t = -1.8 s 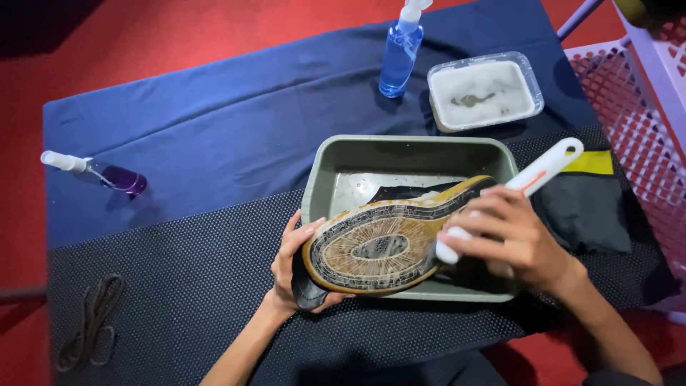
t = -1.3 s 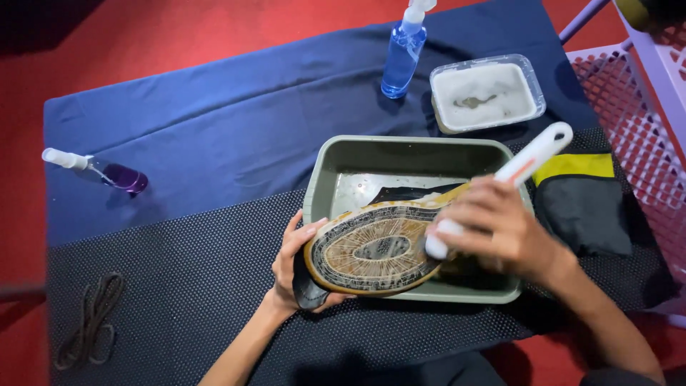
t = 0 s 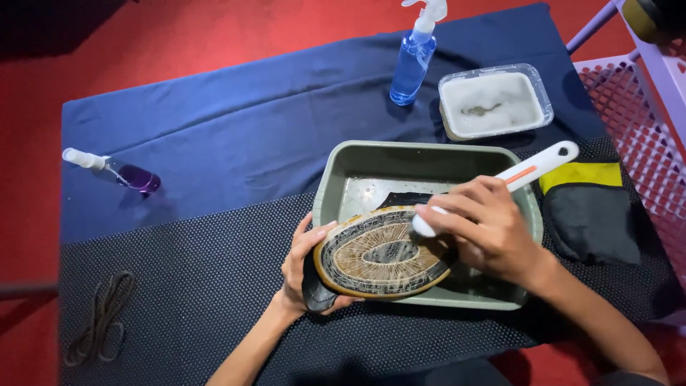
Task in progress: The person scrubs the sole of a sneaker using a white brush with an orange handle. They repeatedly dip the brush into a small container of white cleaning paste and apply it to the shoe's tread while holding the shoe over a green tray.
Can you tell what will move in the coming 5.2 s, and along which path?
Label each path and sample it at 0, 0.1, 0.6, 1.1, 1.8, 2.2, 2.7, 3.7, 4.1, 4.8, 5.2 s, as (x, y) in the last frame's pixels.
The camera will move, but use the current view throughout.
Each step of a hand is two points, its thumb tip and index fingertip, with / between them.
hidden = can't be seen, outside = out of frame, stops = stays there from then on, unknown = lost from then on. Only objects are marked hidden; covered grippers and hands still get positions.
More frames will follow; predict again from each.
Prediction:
white brush with orange stripe: (496, 187) (515, 178) (478, 177) (477, 167) (453, 160) (442, 155) (445, 146) (382, 159) (360, 163) (352, 166) (349, 185)
right hand: (447, 224)/(422, 215) (462, 213)/(438, 206) (439, 214)/(407, 211) (436, 208)/(407, 202) (415, 223)/(378, 213) (404, 200)/(366, 199) (421, 201)/(368, 198) (350, 234)/(322, 240) (328, 238)/(312, 242) (333, 246)/(311, 258) (323, 277)/(312, 280)

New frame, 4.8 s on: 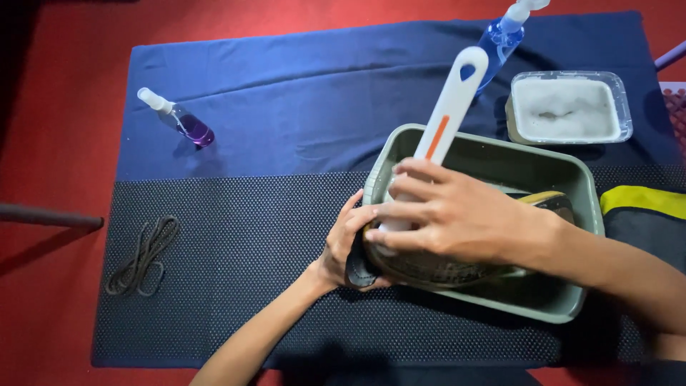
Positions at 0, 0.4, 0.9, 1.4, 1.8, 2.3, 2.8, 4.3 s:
white brush with orange stripe: (431, 148) (427, 167) (458, 160) (481, 158) (477, 195) (504, 200) (517, 197) (545, 181)
right hand: (396, 226)/(372, 233) (385, 253)/(372, 254) (409, 240)/(386, 236) (432, 225)/(400, 229) (437, 270)/(416, 265) (440, 278)/(428, 269) (453, 266)/(439, 261) (489, 243)/(468, 244)

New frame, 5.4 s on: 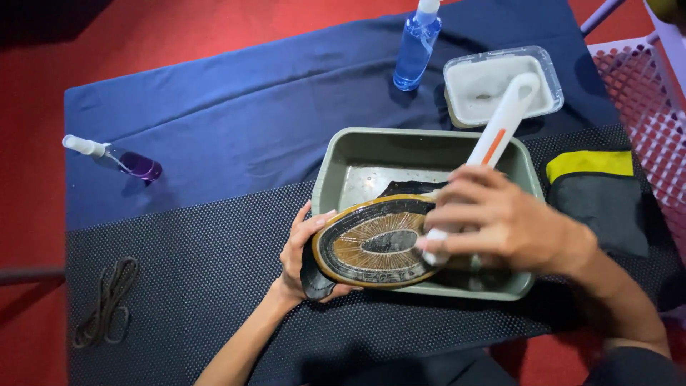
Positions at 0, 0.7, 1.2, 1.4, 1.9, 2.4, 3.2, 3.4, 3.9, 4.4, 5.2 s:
white brush with orange stripe: (480, 168) (497, 162) (499, 167) (497, 169) (493, 164) (500, 149) (485, 156) (492, 141) (491, 150) (479, 150) (439, 147)
right hand: (444, 244)/(417, 242) (474, 231)/(445, 242) (487, 242)/(447, 247) (481, 243)/(447, 251) (476, 236)/(448, 245) (482, 216)/(437, 221) (450, 222)/(417, 222) (457, 199)/(416, 201) (449, 200)/(404, 196) (430, 197)/(391, 193) (396, 200)/(359, 198)

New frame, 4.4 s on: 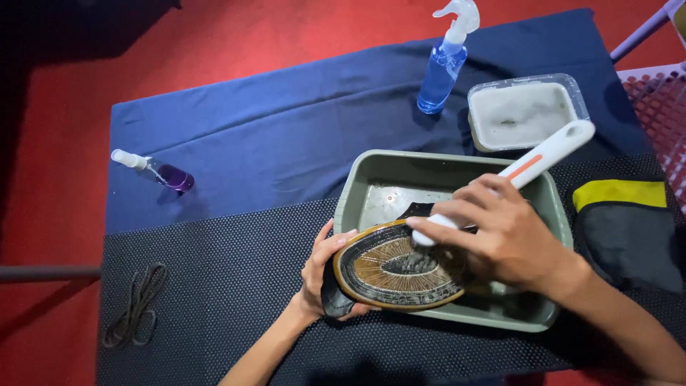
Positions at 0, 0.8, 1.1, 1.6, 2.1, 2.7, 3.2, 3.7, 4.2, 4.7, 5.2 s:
white brush with orange stripe: (503, 182) (463, 179) (439, 183) (411, 178) (414, 164) (446, 176) (463, 177) (464, 201) (469, 201) (485, 171) (488, 178)
right hand: (452, 225)/(413, 219) (418, 227)/(382, 222) (397, 235)/(356, 236) (372, 243)/(344, 246) (386, 222)/(349, 234) (400, 229)/(365, 231) (422, 225)/(382, 233) (425, 262)/(391, 265) (428, 272)/(394, 275) (439, 222)/(407, 227) (444, 231)/(409, 237)

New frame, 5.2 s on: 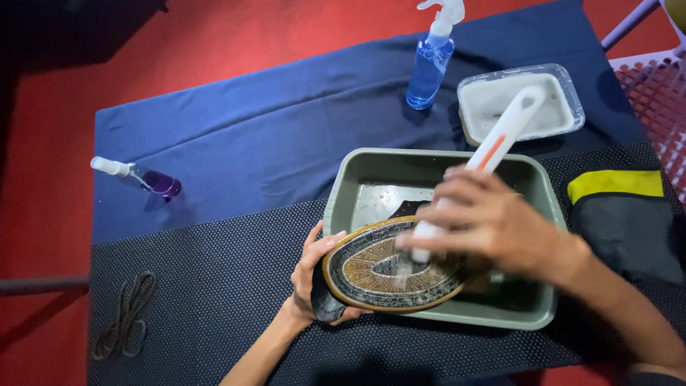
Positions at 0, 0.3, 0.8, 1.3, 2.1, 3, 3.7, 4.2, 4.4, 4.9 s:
white brush with orange stripe: (477, 174) (483, 164) (481, 183) (474, 205) (505, 201) (527, 172) (515, 177) (503, 191) (508, 174) (505, 165)
right hand: (434, 230)/(397, 237) (455, 213)/(406, 225) (441, 252)/(402, 254) (446, 280)/(405, 284) (468, 282)/(432, 283) (522, 235)/(459, 245) (486, 241)/(434, 252) (457, 256)/(417, 257) (482, 214)/(422, 221) (468, 207)/(412, 211)

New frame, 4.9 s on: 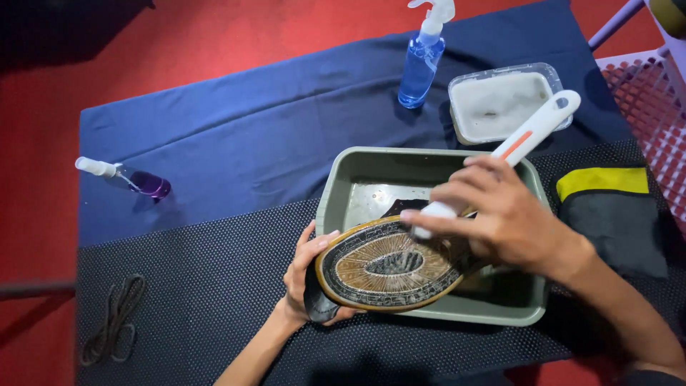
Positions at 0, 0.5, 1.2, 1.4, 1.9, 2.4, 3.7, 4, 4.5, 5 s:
white brush with orange stripe: (495, 164) (457, 184) (430, 168) (429, 154) (399, 158) (358, 170) (340, 214) (350, 219) (377, 179) (396, 174)
left hand: (356, 313)/(321, 249) (356, 312)/(323, 248) (355, 315)/(323, 249) (354, 314)/(323, 247) (355, 313)/(324, 247) (355, 312)/(322, 248) (344, 290)/(324, 248) (337, 287)/(325, 248) (356, 312)/(323, 248) (354, 313)/(323, 247)
right hand: (460, 206)/(405, 211) (416, 240)/(374, 250) (388, 228)/(353, 229) (400, 215)/(353, 219) (372, 225)/(335, 237) (338, 248)/(312, 265) (321, 312)/(313, 310) (332, 313)/(319, 312) (346, 273)/(331, 277) (365, 256)/(335, 263)

